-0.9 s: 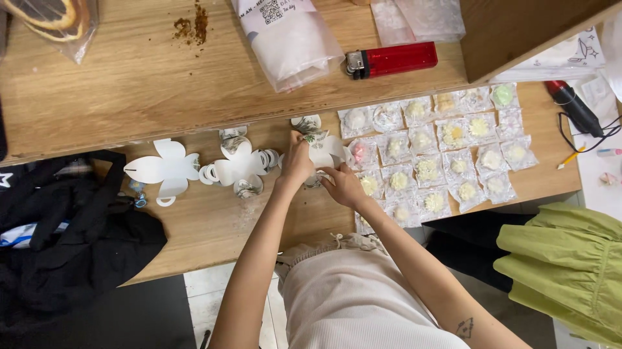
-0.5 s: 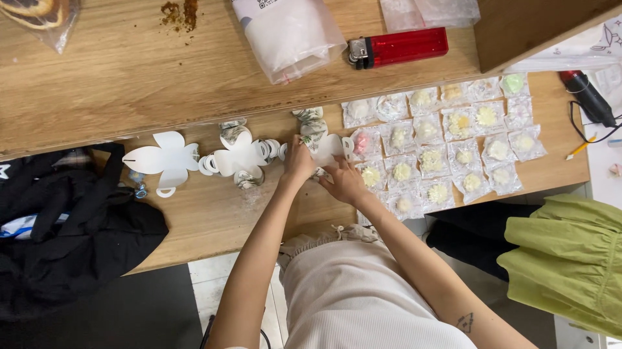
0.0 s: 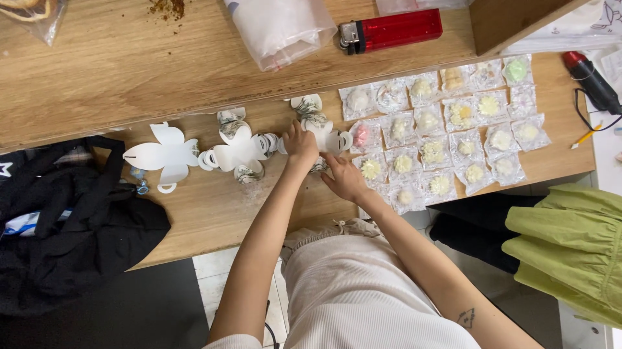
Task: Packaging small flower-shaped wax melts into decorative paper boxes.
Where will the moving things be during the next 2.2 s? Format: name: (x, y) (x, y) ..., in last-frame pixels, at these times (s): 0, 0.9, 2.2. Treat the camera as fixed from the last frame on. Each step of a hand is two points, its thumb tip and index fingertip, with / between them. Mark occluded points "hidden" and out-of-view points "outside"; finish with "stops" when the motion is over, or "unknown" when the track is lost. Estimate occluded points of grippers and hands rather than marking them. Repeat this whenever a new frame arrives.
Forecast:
white die-cut paper box with leaf print: (319, 142) (317, 147) (398, 313)
left hand: (312, 145)/(306, 134) (317, 141)/(311, 123) outside
right hand: (322, 175)/(322, 154) (325, 181)/(319, 173) (372, 232)/(400, 226)

